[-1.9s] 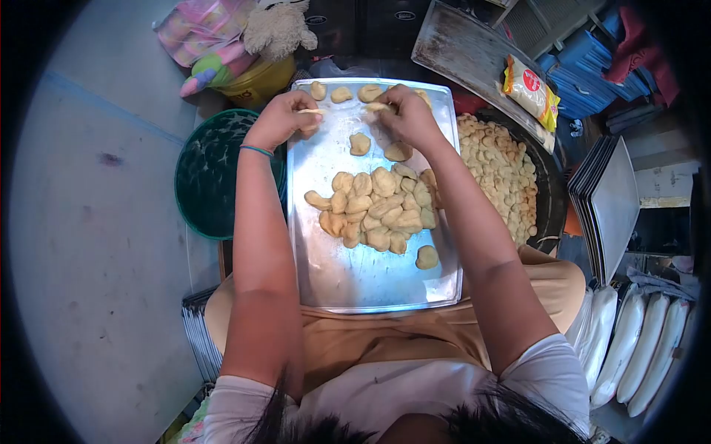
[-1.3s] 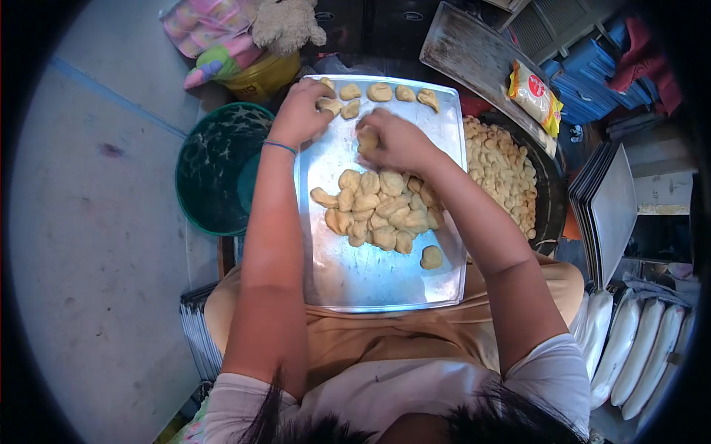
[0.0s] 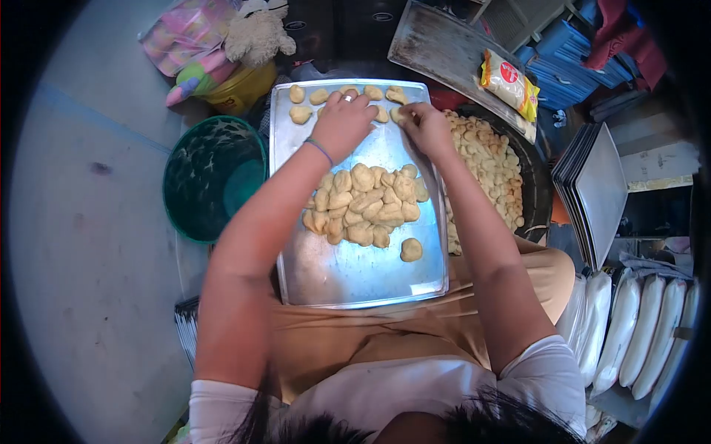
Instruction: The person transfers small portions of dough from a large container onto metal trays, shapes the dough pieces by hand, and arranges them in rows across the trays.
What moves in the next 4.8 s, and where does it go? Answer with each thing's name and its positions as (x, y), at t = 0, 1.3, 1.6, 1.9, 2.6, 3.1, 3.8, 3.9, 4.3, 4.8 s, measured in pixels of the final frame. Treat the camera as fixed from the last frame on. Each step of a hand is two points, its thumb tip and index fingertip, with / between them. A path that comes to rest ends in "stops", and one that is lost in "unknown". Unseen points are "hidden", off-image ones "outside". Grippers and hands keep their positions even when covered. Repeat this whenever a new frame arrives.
dough piece: hidden (330, 134) (354, 131) stops
dough piece: hidden (350, 133) (379, 137) (379, 130) stops
dough piece: hidden hidden hidden (392, 178) (406, 131) stops
dough piece: hidden hidden hidden hidden (421, 142) (333, 150) (333, 151) (334, 152) hidden hidden
dough piece: hidden hidden hidden hidden hidden hidden (355, 181) (370, 175) (382, 157) (396, 145)
left hand: (372, 128)/(373, 114) (325, 144)/(326, 129) (346, 149)/(353, 134) (362, 144)/(370, 133) (322, 190)/(326, 175) (292, 151)/(289, 142) (323, 162)/(334, 150) (326, 161)/(338, 147) (354, 168)/(363, 150) (387, 155)/(387, 142)
right hand: (397, 123)/(402, 110) (352, 143)/(352, 128) (377, 136)/(377, 127) (388, 176)/(386, 164) (416, 148)/(425, 127) (338, 147)/(336, 137) (362, 169)/(367, 159) (369, 172)/(373, 164) (388, 161)/(390, 154) (402, 148)/(399, 140)

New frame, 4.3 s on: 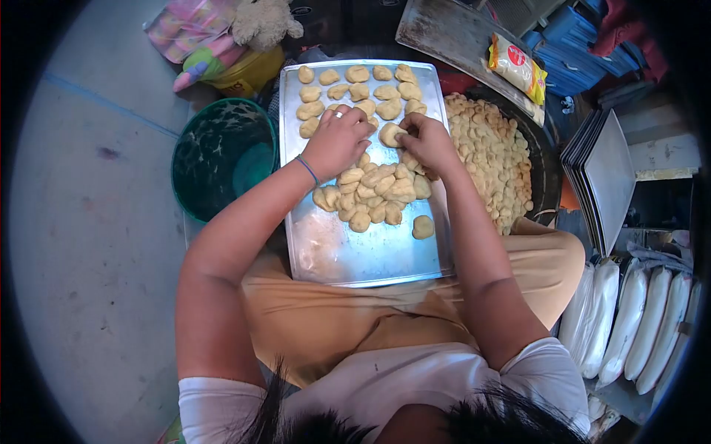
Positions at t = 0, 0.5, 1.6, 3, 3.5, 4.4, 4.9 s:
dough piece: (392, 134) (406, 121) (412, 125) stops
dough piece: hidden hidden hidden (345, 150) (365, 147) hidden hidden
left hand: (365, 145)/(373, 127) (398, 130)/(397, 118) (389, 128)/(392, 120) (304, 150)/(306, 139) (337, 160)/(346, 149) (387, 161)/(391, 153) (387, 161)/(394, 148)
right hand: (399, 138)/(400, 132) (413, 123)/(410, 116) (417, 126)/(421, 117) (345, 152)/(353, 137) (374, 155)/(376, 143) (418, 155)/(421, 144) (416, 149)/(421, 142)

